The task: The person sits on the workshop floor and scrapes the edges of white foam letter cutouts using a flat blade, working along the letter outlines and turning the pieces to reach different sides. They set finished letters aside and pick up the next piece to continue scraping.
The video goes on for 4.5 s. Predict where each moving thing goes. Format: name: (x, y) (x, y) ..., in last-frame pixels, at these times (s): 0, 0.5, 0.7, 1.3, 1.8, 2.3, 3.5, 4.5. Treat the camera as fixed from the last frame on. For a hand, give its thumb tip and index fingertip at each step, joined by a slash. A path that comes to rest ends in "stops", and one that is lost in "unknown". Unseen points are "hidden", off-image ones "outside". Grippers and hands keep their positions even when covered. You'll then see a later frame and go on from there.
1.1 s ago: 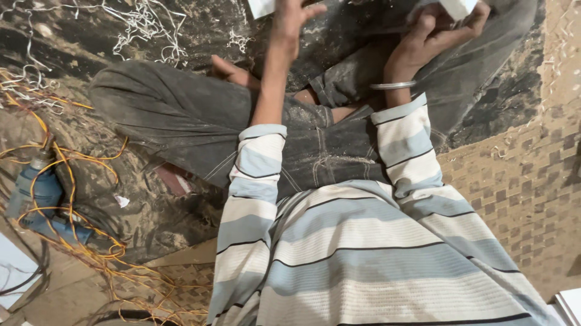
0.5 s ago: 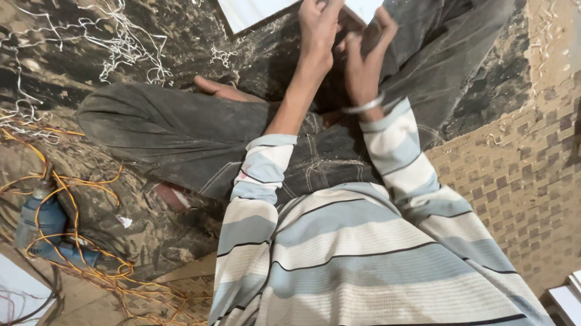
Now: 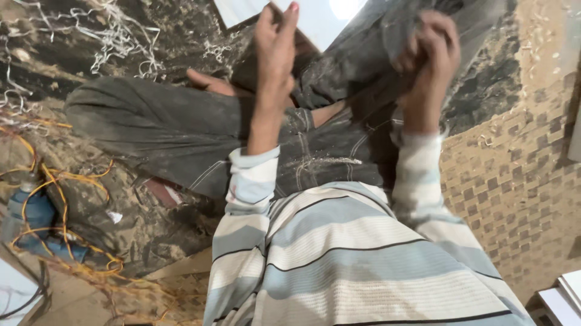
white marble-patterned letter cutout: (327, 18) (300, 38) (320, 30) (381, 47) (425, 67) (402, 108) (322, 35) (338, 58)
flat metal scraper blade: (410, 62) (403, 8) (403, 24) (427, 148) (468, 166) (399, 201) (399, 174) (392, 180)
left hand: (293, 8)/(294, 12) (207, 84)/(205, 67) (191, 104)/(193, 90) (215, 163)/(217, 149) (256, 162)/(253, 163) (376, 90)/(352, 90) (326, 38)/(295, 34) (328, 45)/(314, 32)
right hand: (430, 30)/(423, 26) outside outside (453, 122)/(461, 96) (484, 126)/(489, 109) (450, 163)/(432, 162) (388, 189)/(413, 167) (397, 166)/(402, 145)

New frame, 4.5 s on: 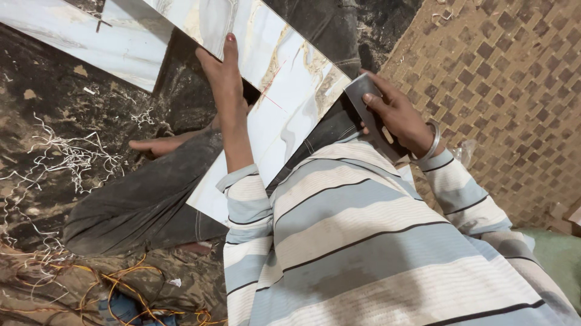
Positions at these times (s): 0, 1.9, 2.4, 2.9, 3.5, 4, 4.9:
white marble-patterned letter cutout: (250, 41) (253, 89) (314, 68) (234, 43) (223, 19) outside outside
flat metal scraper blade: (372, 113) hidden hidden (263, 13) outside outside outside
left hand: (229, 38)/(215, 34) (308, 88)/(284, 60) (314, 83)/(285, 52) (315, 76)/(284, 43) (316, 70)/(284, 38) (333, 69)/(293, 36) (348, 81)/(334, 43)

